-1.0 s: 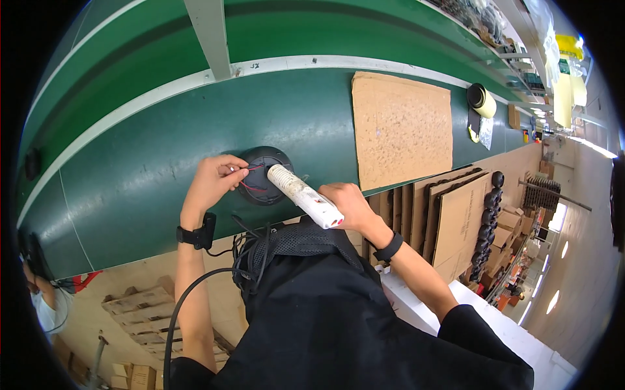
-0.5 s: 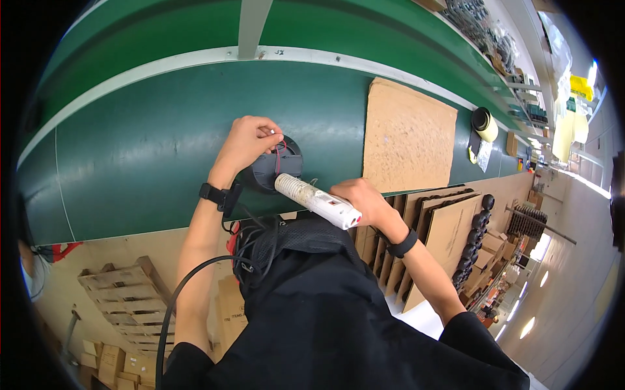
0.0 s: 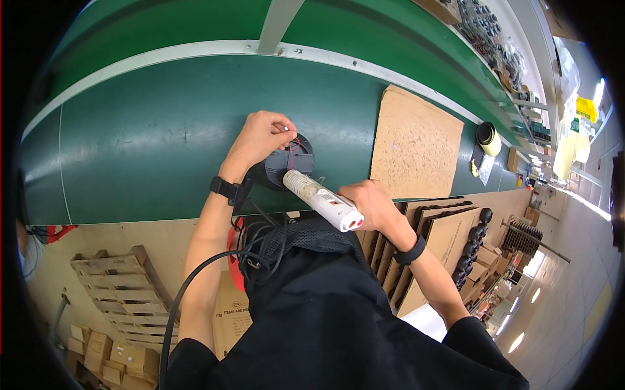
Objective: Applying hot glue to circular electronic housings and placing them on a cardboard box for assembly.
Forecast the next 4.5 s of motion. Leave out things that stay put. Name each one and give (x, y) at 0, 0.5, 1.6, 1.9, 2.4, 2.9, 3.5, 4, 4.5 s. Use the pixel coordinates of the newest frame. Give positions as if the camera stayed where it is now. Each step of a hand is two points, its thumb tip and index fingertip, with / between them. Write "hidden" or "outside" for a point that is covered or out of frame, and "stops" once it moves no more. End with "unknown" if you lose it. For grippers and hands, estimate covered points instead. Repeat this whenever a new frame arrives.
white hot glue gun: (325, 202) (328, 202) (399, 141) (394, 147) stops
round black housing with red wires: (287, 162) (286, 158) (286, 158) (286, 158) (265, 155) (354, 193) (440, 237) (482, 216) (480, 219)
left hand: (294, 134)/(292, 132) (266, 155)/(268, 146) (225, 161)/(228, 157) (210, 156)/(215, 155) (200, 146)/(203, 146) (336, 229)/(363, 172) (423, 246)/(442, 217) (474, 215)/(482, 200) (471, 218)/(481, 202)
right hand: (337, 215)/(348, 204) (341, 216)/(350, 204) (391, 162)/(403, 149) (355, 166)/(375, 137) (256, 188)/(262, 126) (325, 224)/(359, 158) (435, 260)/(435, 263) (424, 258)/(429, 262) (421, 260)/(425, 262)

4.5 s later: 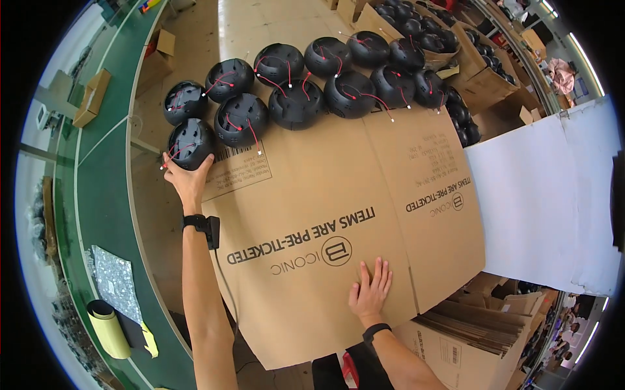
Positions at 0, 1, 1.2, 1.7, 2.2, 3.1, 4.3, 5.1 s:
left hand: (210, 156)/(163, 155) outside outside outside outside outside outside outside
right hand: (357, 284)/(363, 262) (360, 264)/(359, 253) (345, 328)/(344, 325) outside outside outside outside outside

